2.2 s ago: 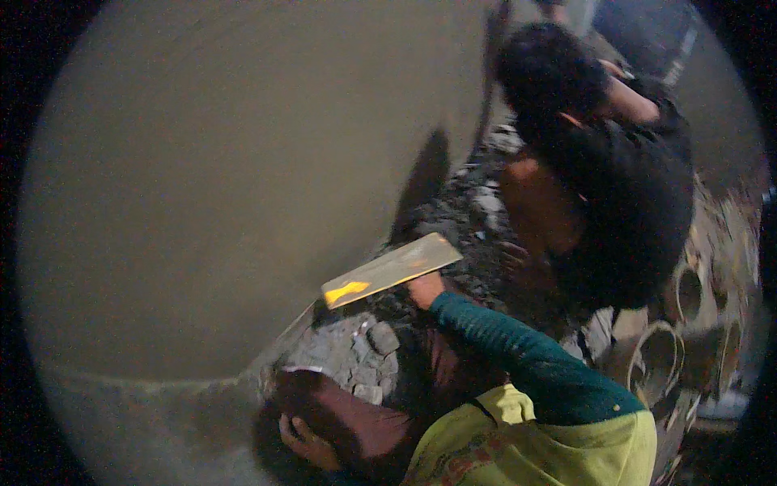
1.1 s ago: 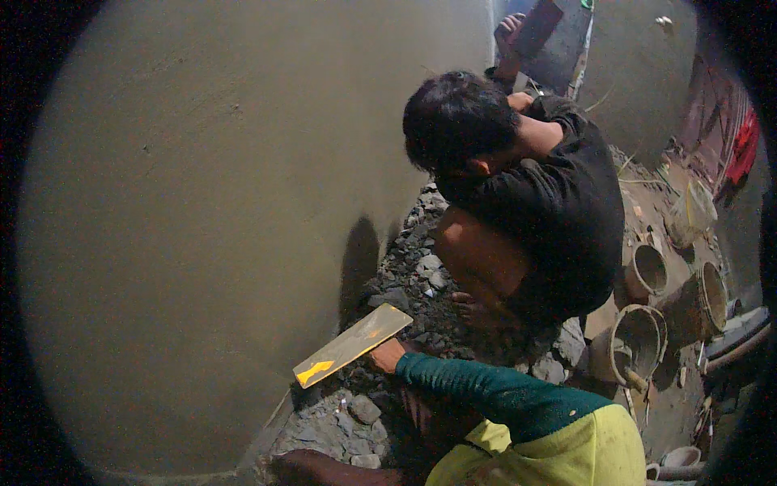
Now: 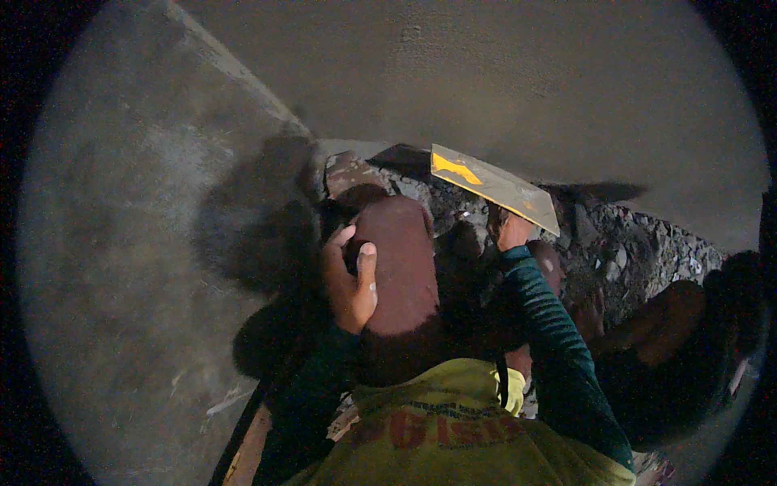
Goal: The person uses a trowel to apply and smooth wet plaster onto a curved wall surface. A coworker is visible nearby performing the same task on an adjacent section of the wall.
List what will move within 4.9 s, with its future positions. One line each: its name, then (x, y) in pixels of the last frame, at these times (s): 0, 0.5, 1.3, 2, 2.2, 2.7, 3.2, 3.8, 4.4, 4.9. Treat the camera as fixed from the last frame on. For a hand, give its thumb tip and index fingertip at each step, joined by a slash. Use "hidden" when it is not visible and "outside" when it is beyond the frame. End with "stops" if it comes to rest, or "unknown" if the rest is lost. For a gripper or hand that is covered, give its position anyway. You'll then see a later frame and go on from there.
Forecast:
yellow-handled plastering trowel: (495, 186) (501, 188) (517, 194) (457, 176) (456, 172) (531, 105) hidden (410, 164) (421, 60) (577, 48)
left hand: (368, 249)/(351, 233) (359, 246)/(344, 233) (169, 177)/(154, 170) (143, 183)/(130, 181) (148, 177)/(132, 180) (159, 169)/(149, 167) (167, 170)/(157, 165) (182, 187)/(172, 187) (153, 226)/(144, 226) (169, 215)/(154, 209)
right hand: (503, 212)/(506, 195) (510, 215)/(515, 196) (522, 211)/(523, 199) (464, 195)/(465, 184) (464, 192)/(466, 182) (534, 151)/(543, 146) (731, 138)/(724, 118) (423, 187)/(418, 167) (440, 116)/(447, 93) (584, 142)/(589, 131)

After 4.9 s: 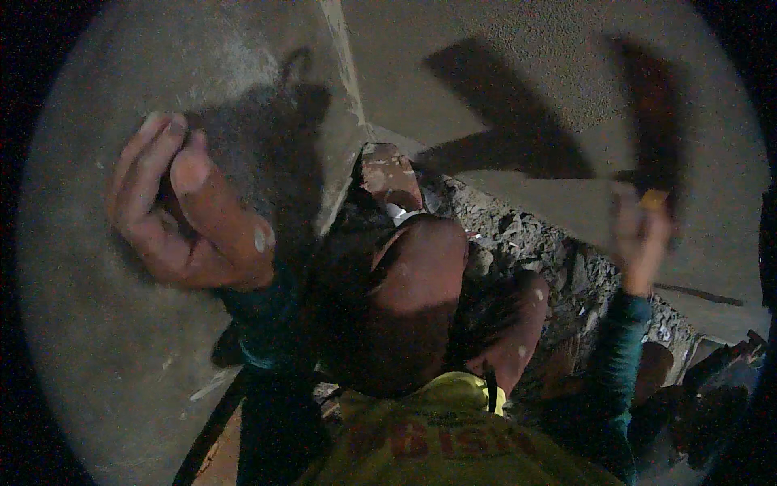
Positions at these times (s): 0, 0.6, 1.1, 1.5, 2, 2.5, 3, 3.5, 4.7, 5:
yellow-handled plastering trowel: (651, 122) (457, 167) (677, 121) (728, 160) (450, 34) (674, 173) (465, 136) (460, 79) (443, 153) (445, 148)
left hand: (202, 136)/(177, 120) (426, 221)/(413, 204) (426, 218)/(413, 204) (435, 220)/(424, 207) (436, 221)/(427, 210) (438, 218)/(426, 206) (433, 150)/(419, 134) (463, 86)/(442, 85) (431, 156)/(430, 148) (433, 150)/(422, 144)
right hand: (632, 204)/(636, 194) (455, 206)/(467, 176) (648, 161)/(654, 159) (670, 208)/(671, 198) (416, 83)/(412, 95) (647, 194)/(635, 193) (461, 188)/(470, 157) (452, 149)/(470, 112) (447, 189)/(456, 171) (448, 189)/(456, 167)

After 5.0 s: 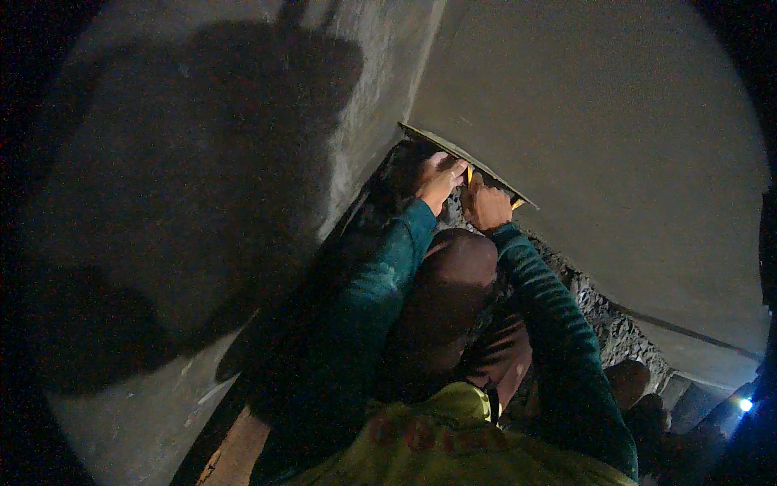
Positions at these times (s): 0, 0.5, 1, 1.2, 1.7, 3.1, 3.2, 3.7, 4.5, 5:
yellow-handled plastering trowel: (472, 163) (511, 130) (599, 134) (501, 184) (486, 184) (504, 202) (473, 212) (427, 203) (751, 257) (468, 140)
left hand: (464, 163)/(450, 155) (506, 128)/(481, 116) (613, 166)/(585, 122) (499, 187)/(485, 174) (483, 186)/(470, 176) (409, 230)/(401, 210) (386, 250)/(379, 231) (352, 272)/(348, 258) (398, 256)/(396, 247) (405, 248)/(402, 239)
right hand: (466, 203)/(478, 183) (497, 181)/(509, 170) (584, 212)/(595, 186) (489, 222)/(502, 200) (476, 224)/(488, 206) (496, 236)/(504, 223) (470, 245)/(481, 222) (422, 246)/(434, 218) (705, 290)/(714, 272) (424, 187)/(418, 180)

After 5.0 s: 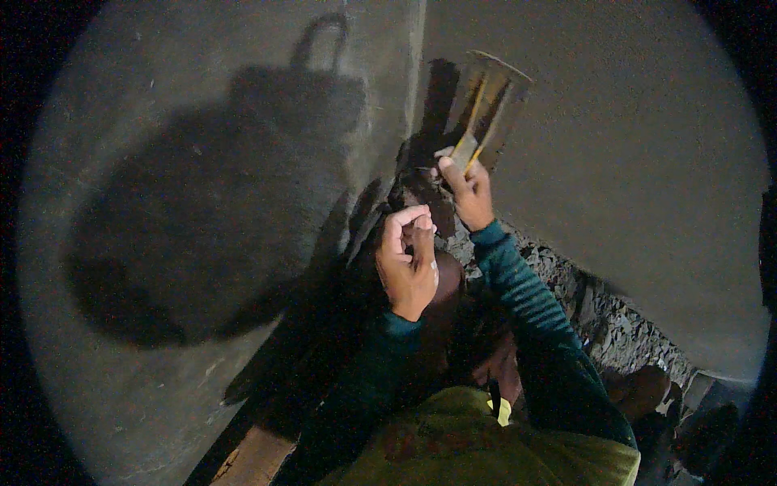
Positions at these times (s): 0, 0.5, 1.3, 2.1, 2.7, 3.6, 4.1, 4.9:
yellow-handled plastering trowel: (488, 114) (502, 114) (540, 192) (461, 181) (456, 177) (492, 112) (570, 54) (465, 183)
left hand: (427, 219)/(424, 211) (426, 224)/(422, 217) (467, 200)/(454, 186) (418, 164)/(414, 158) (413, 162)/(406, 154) (424, 90)/(423, 85) outside (418, 179)/(416, 162)
right hand: (446, 161)/(439, 158) (471, 159)/(465, 159) (528, 198)/(517, 206) (456, 181)/(452, 188) (447, 180)/(444, 187) (479, 113)/(477, 126) (527, 19)/(518, 32) (452, 197)/(453, 192)

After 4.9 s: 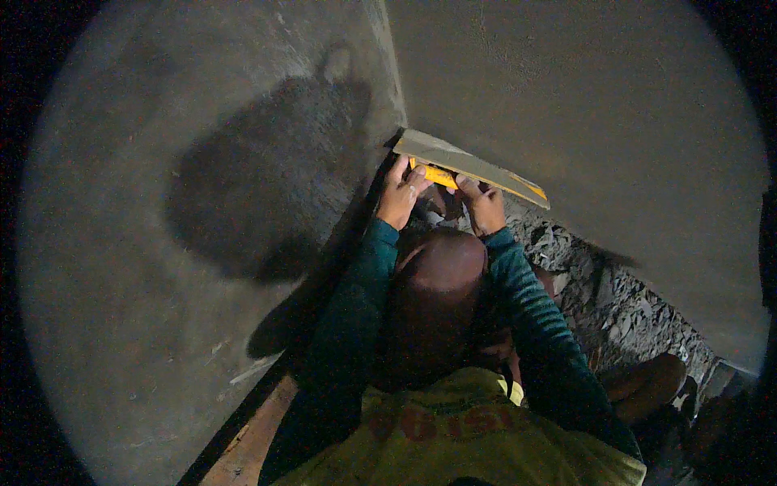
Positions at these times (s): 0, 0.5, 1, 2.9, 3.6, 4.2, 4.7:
yellow-handled plastering trowel: (471, 168) (465, 172) (471, 165) hidden (570, 237) (573, 278) (595, 291)

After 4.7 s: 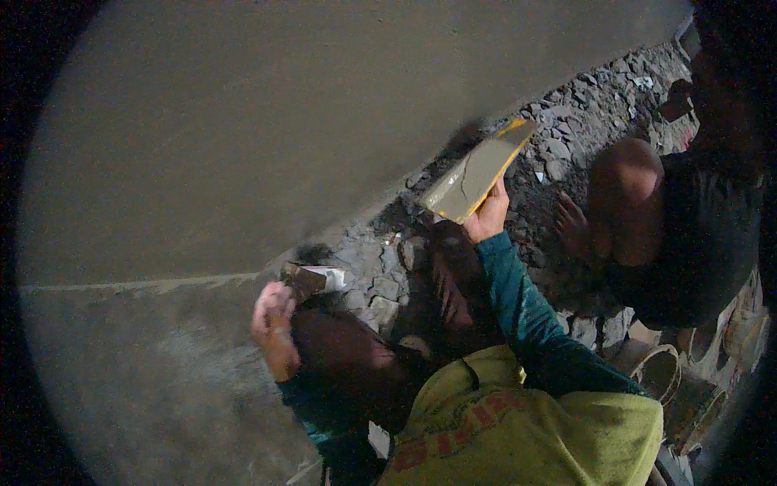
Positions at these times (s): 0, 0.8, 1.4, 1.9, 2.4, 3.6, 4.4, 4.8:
yellow-handled plastering trowel: (478, 171) (484, 7) (339, 151) (499, 116) (490, 109) (525, 20) (494, 155) (476, 140)
left hand: (273, 298)/(275, 284) (323, 341)/(319, 341) (258, 283)/(256, 274) (494, 183)/(497, 165) (491, 224)/(497, 205) (414, 186)/(421, 183) (513, 261)/(511, 242) (418, 197)/(417, 186)
right hand: (504, 169)/(482, 157) (494, 13)/(496, 23) (361, 160)/(373, 142) (502, 128)/(490, 141) (507, 109)/(486, 122) (557, 10)/outside (509, 151)/(493, 143) (494, 141)/(474, 150)

